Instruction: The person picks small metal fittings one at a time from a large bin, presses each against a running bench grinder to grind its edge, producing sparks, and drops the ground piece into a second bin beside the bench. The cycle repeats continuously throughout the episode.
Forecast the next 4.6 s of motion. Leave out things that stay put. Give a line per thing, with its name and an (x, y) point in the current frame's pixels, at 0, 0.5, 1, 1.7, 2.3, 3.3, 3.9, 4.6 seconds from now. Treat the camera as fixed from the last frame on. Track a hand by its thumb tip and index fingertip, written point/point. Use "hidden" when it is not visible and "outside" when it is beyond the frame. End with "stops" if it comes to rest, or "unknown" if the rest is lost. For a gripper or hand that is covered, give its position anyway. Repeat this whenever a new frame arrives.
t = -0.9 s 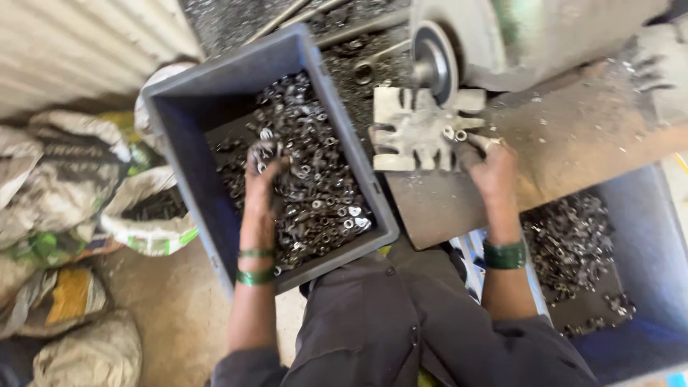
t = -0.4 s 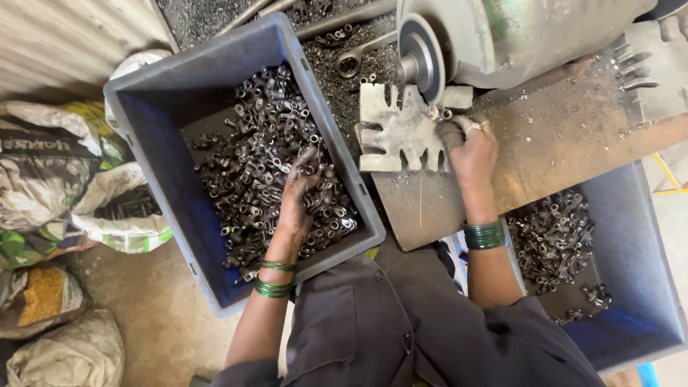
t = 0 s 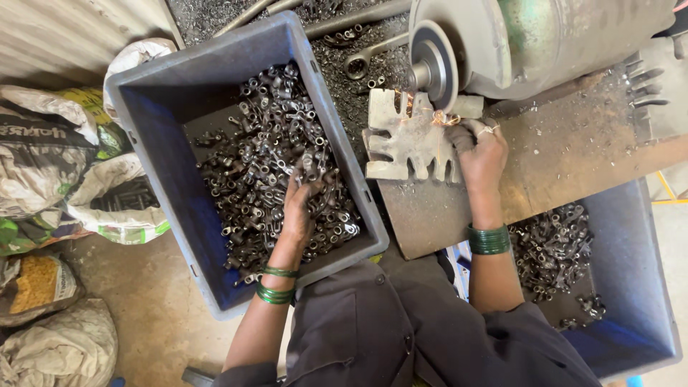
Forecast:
handful of small metal fittings: (312, 167) (316, 172) (315, 164) (321, 166) (332, 172) (322, 184) (326, 187) (333, 195)
small double-ring metal fitting: hidden hidden hidden hidden hidden (350, 184) (354, 189) (433, 140)
left hand: (315, 185)/(306, 154) (327, 185)/(324, 159) (325, 176)/(323, 160) (318, 166)/(324, 151) (334, 173)/(331, 150) (334, 174)/(337, 178) (344, 183)/(342, 189) (327, 176)/(339, 171)
right hand: (452, 129)/(460, 120) (450, 129)/(458, 121) (452, 142)/(463, 137) (455, 134)/(464, 129) (539, 197)/(532, 181) (362, 199)/(368, 185) (355, 204)/(359, 183) (426, 153)/(437, 146)

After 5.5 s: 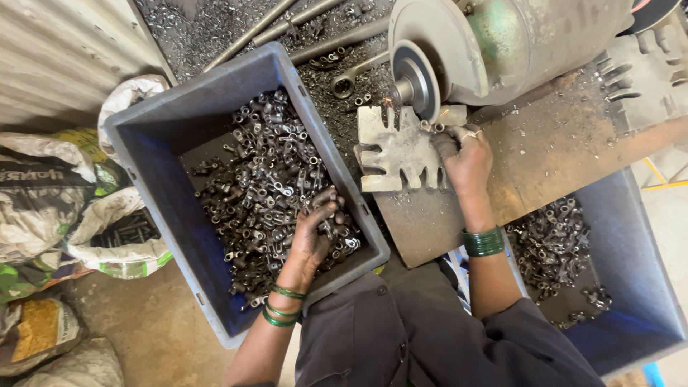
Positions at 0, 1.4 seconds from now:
small double-ring metal fitting: (432, 127) (448, 136)
right hand: (435, 138)/(445, 130) (444, 147)/(454, 143)

